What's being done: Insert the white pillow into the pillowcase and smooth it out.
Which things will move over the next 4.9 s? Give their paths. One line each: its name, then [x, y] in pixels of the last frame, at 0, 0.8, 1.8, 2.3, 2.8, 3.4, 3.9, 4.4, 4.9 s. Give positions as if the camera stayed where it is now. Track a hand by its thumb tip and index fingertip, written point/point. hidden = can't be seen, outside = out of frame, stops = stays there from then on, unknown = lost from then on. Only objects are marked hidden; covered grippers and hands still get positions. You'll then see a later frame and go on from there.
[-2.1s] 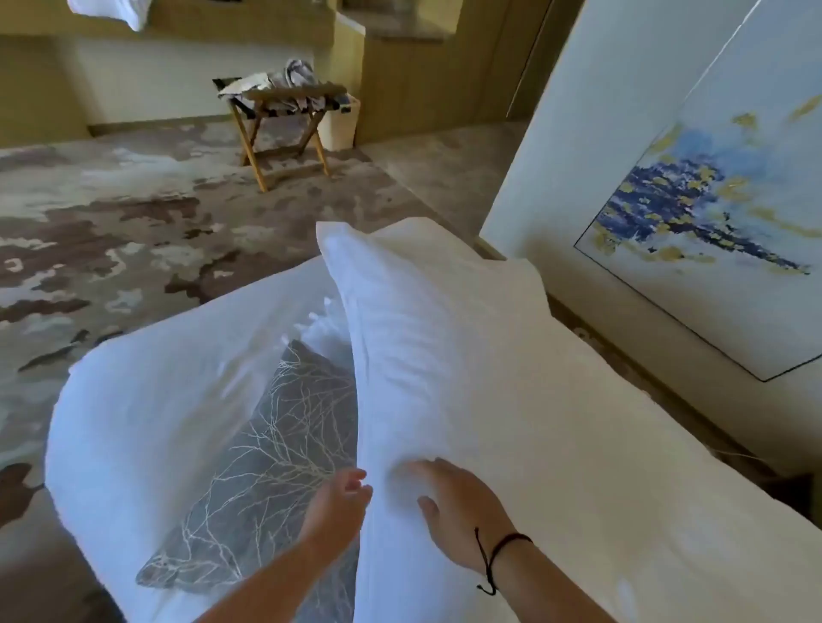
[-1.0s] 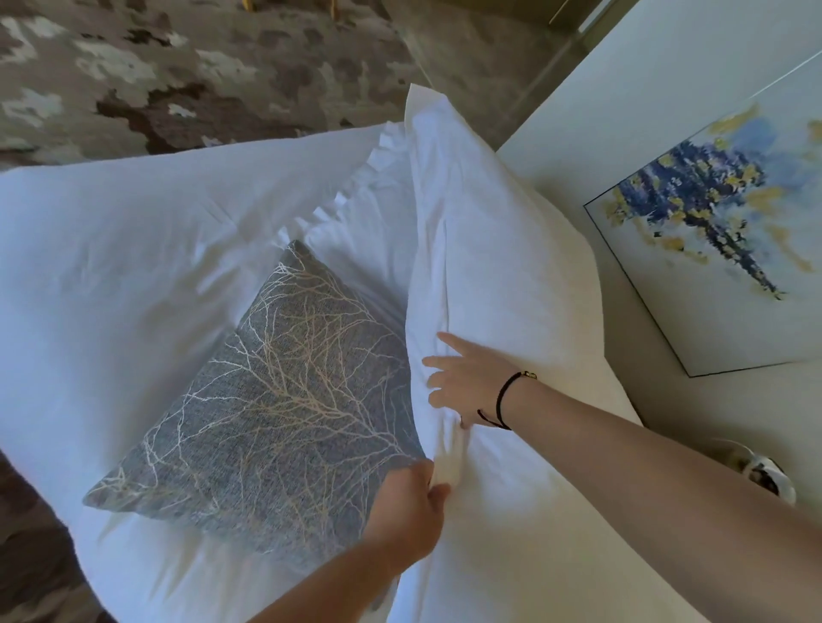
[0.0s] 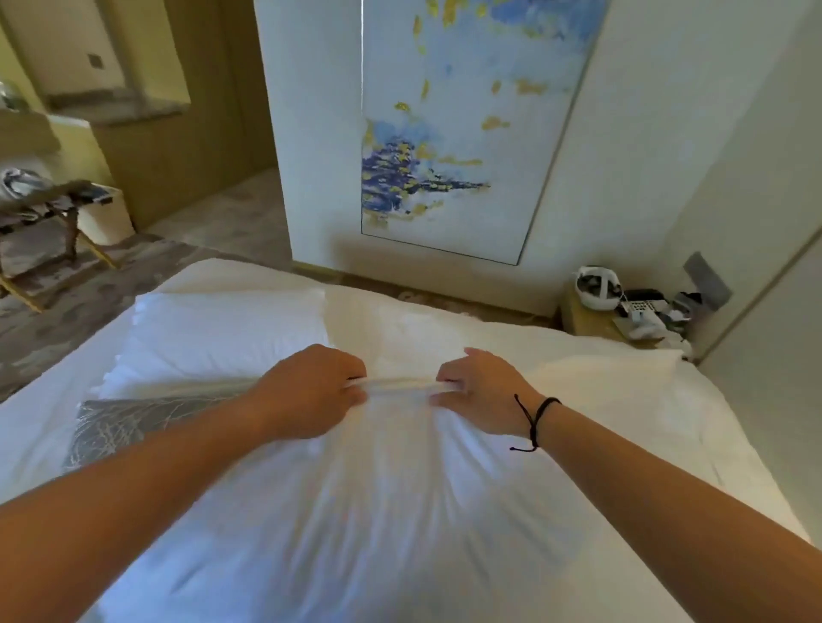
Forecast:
large white pillow: [385, 495] [423, 592] [506, 599] [525, 589] [495, 597] [799, 587] outside outside outside
left hand: [363, 387]/[340, 399] [375, 512]/[391, 499] [435, 553]/[427, 508] [421, 534]/[423, 534] [447, 532]/[414, 543] [694, 509]/[662, 480] outside outside [538, 595]/[533, 605]
right hand: [428, 394]/[449, 398] [510, 569]/[515, 545] [566, 622]/[557, 541] [566, 571]/[583, 591] [574, 568]/[598, 600] outside outside outside outside/[649, 584]

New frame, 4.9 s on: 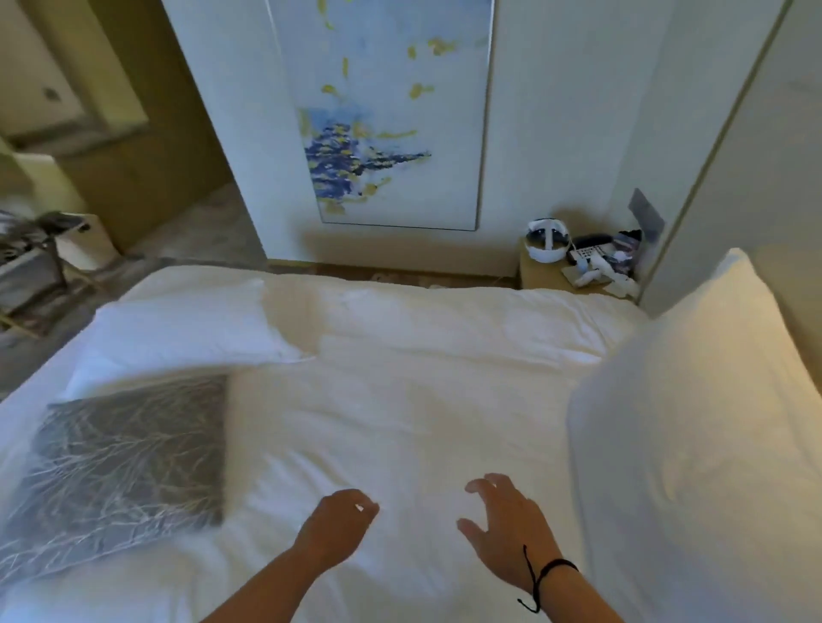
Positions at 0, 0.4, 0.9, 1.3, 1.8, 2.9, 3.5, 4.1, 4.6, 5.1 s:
smaller white pillow: [193, 331] [193, 331] [193, 331] [193, 331] [193, 331] [166, 332] [167, 393] [281, 434] [252, 502] [290, 482]
left hand: [372, 508]/[374, 518] [53, 612]/outside [12, 565]/[25, 556] [19, 497]/[24, 483] outside/[1, 423] [79, 339]/[83, 350] [112, 438]/[116, 441] [232, 435]/[254, 395] [196, 543]/[253, 471] [216, 453]/[238, 428]
right hand: [458, 515]/[465, 486] [146, 565]/[167, 529] [126, 521]/[140, 495] [135, 457]/[148, 438] [60, 420]/[78, 405] [73, 386]/[101, 384] [162, 395]/[161, 417] [245, 497]/[269, 491] [282, 578]/[297, 566] [324, 533]/[348, 524]

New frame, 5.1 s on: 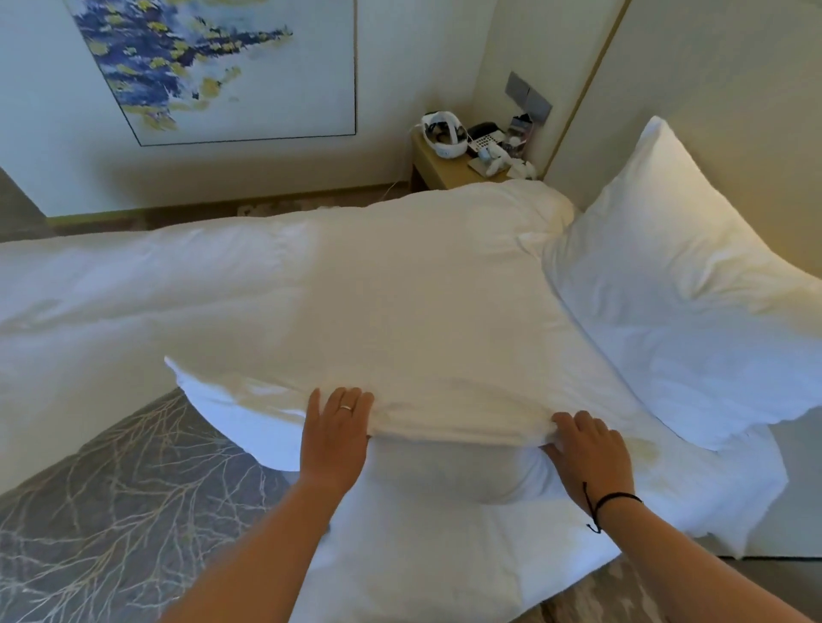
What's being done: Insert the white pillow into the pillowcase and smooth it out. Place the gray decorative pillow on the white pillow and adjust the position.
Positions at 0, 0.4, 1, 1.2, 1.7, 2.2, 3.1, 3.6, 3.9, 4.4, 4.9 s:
smaller white pillow: [411, 437] [411, 429] [423, 419] [428, 421] [488, 378] [592, 338] [613, 344] [603, 325] stops
gray branch-patterned pillow: [135, 520] [135, 520] [135, 520] [135, 520] [135, 520] [135, 520] [135, 520] [135, 520] [135, 520] [135, 520] [117, 581]
left hand: [354, 446]/[363, 409] [347, 400]/[359, 400] [385, 383]/[392, 370] [406, 397]/[394, 377] [520, 309]/[512, 313] [632, 293]/[623, 305] [684, 318]/[682, 304] unknown
right hand: [545, 444]/[557, 426] [492, 449]/[507, 403] [508, 431]/[520, 410] [512, 416]/[518, 412] [607, 262]/[606, 268] [684, 319]/[663, 310] [750, 359]/[745, 337] [800, 347]/[811, 334] [745, 346]/[748, 333] [475, 448]/[465, 432] [267, 524]/[280, 505]

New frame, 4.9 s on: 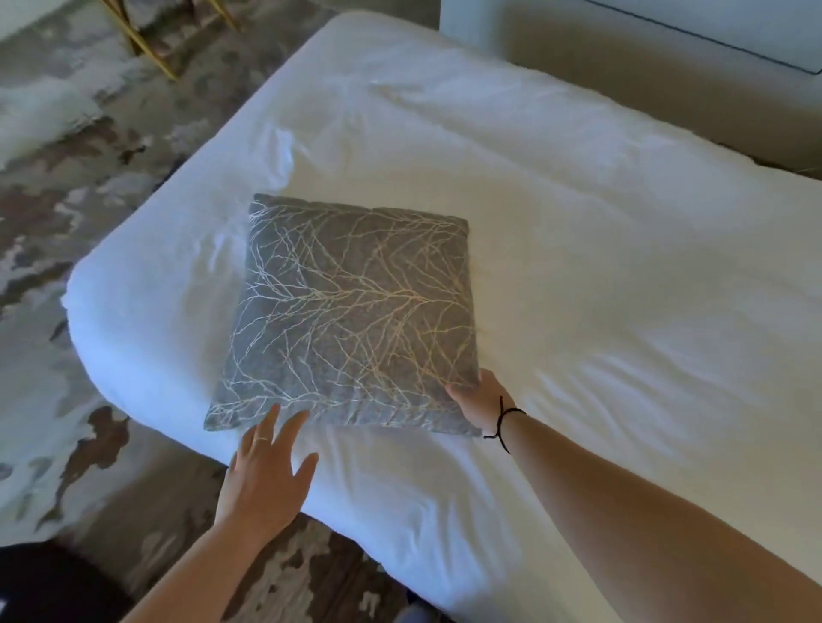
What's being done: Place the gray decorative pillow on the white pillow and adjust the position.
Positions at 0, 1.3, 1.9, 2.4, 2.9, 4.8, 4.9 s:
gray branch-patterned pillow: [353, 315] outside outside outside outside stops
left hand: [315, 453]/[304, 407] outside outside outside outside unknown

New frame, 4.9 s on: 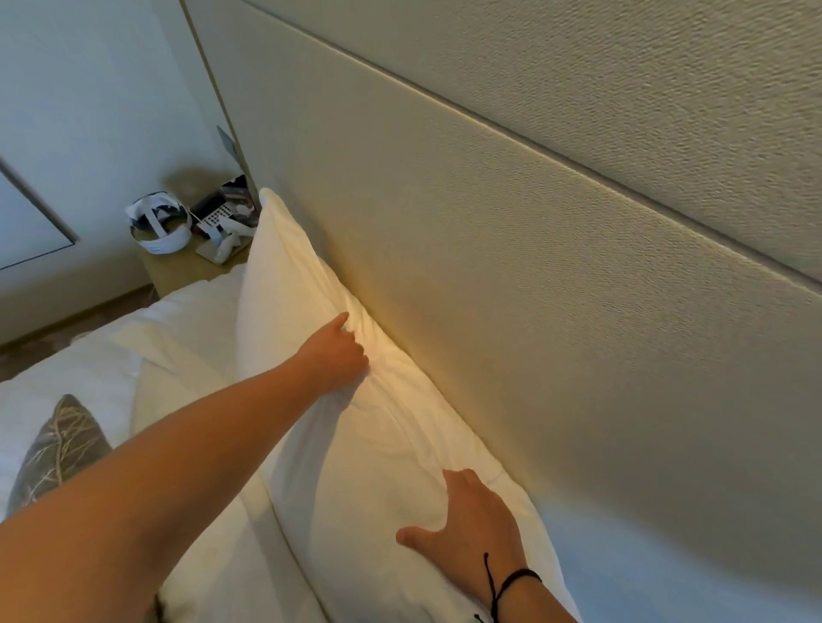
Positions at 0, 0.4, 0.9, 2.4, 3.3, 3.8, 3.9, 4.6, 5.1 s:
large white pillow: [372, 437] [360, 426] [359, 415] [377, 443] [326, 371] [320, 353] [318, 352] [330, 366] [370, 395]
left hand: [350, 368]/[347, 366] [316, 317]/[325, 317] [320, 314]/[328, 314] [362, 341]/[368, 326] [288, 246]/[295, 243] [276, 194]/[275, 201] [289, 193]/[285, 201] [306, 239]/[290, 190] [216, 410]/[230, 398]
right hand: [393, 527]/[435, 476] [397, 451]/[411, 466] [399, 432]/[411, 452] [518, 492]/[524, 492] [376, 330]/[346, 316] [387, 318]/[361, 313] [385, 316]/[365, 313] [385, 332]/[373, 329] [283, 462]/[299, 431]

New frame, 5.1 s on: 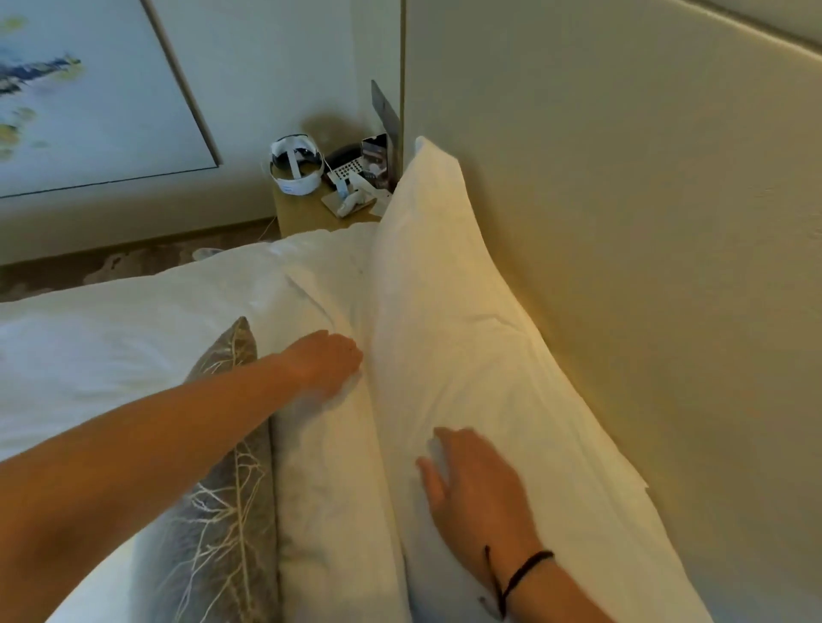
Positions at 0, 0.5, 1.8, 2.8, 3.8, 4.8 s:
smaller white pillow: [334, 462] [311, 487] [344, 538] [315, 439] [320, 393] [322, 444]
left hand: [341, 373]/[353, 364] [306, 393]/[304, 392] [350, 362]/[350, 362] [321, 328]/[324, 320] [324, 233]/[340, 206] [352, 350]/[353, 349]
right hand: [416, 461]/[432, 430] [336, 573]/[355, 584] [456, 575]/[475, 614] [375, 414]/[358, 401] [394, 415]/[376, 409] [330, 483]/[355, 466]

